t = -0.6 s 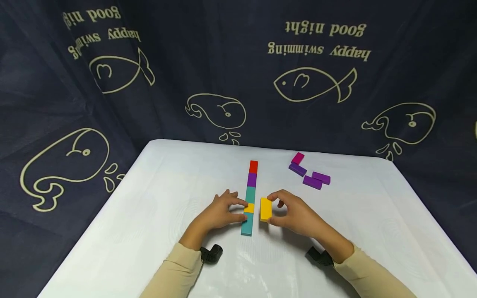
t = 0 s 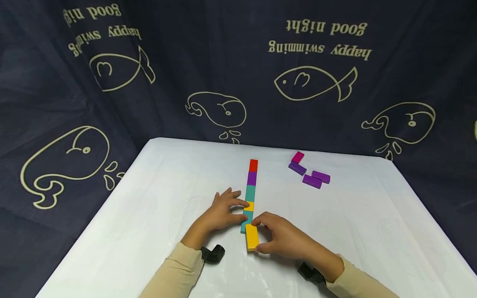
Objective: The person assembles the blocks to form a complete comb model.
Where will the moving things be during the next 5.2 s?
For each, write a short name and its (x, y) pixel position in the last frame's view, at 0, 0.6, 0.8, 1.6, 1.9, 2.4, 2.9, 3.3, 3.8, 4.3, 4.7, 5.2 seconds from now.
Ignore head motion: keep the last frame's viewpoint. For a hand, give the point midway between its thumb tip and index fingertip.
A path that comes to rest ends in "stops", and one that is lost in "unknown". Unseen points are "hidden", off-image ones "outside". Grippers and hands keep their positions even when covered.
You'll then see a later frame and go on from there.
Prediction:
yellow block: (252, 238) (250, 248) (249, 248) (244, 245) stops
right hand: (254, 239) (252, 251) (251, 250) (247, 249) (246, 250) (247, 249) (256, 236) (298, 192) (309, 173) (307, 169) (301, 166) (300, 168)

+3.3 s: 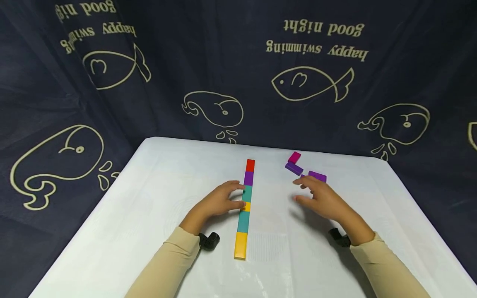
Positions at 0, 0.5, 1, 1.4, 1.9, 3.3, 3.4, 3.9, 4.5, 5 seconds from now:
dark violet block: (294, 169) (294, 169) (294, 169) (294, 169) (293, 168) (263, 165) stops
left hand: (246, 197) (249, 185) (255, 181) (252, 183) stops
right hand: (295, 193) (306, 173) (304, 169) (298, 166) (297, 168) (266, 167) (265, 166) (264, 167) (263, 167) (268, 164)

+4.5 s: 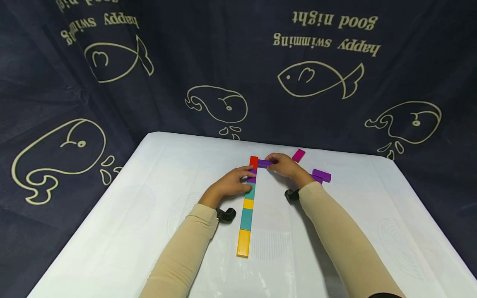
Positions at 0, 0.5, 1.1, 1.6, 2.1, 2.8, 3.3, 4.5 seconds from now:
purple block: (317, 180) (317, 180) (317, 180) (313, 179) (313, 180) (313, 179) (303, 175) (269, 170)
right hand: (267, 164) (272, 162) (306, 171) (317, 177) (317, 181) (317, 181) (307, 176) (271, 172)

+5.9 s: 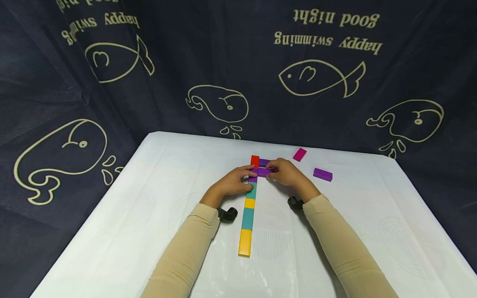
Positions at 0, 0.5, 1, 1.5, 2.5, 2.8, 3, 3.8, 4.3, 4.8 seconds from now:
purple block: (323, 175) (323, 175) (323, 175) (323, 175) (323, 174) (319, 173) (315, 171) (286, 175) (271, 181) (265, 183)
right hand: (268, 173) (295, 165) (327, 168) (327, 174) (326, 175) (324, 173) (318, 172) (290, 176) (275, 182) (270, 185)

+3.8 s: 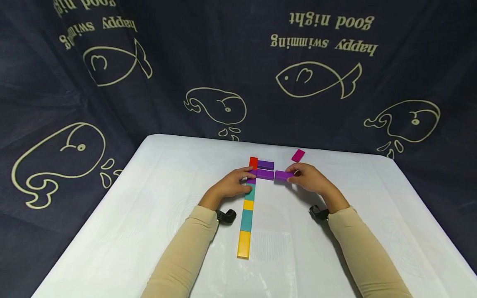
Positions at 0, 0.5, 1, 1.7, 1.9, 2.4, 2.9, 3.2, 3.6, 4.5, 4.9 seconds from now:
purple block: (284, 176) (269, 183) (263, 184) stops
magenta block: (298, 156) (298, 156) (298, 156) (298, 156) (298, 156) (298, 156) (298, 156) (298, 156) (298, 155) (293, 161) (289, 163)
right hand: (288, 177) (273, 183) (268, 186) (268, 186) (268, 186) (268, 186) (291, 165) (301, 158) (300, 153) (297, 161) (293, 164)

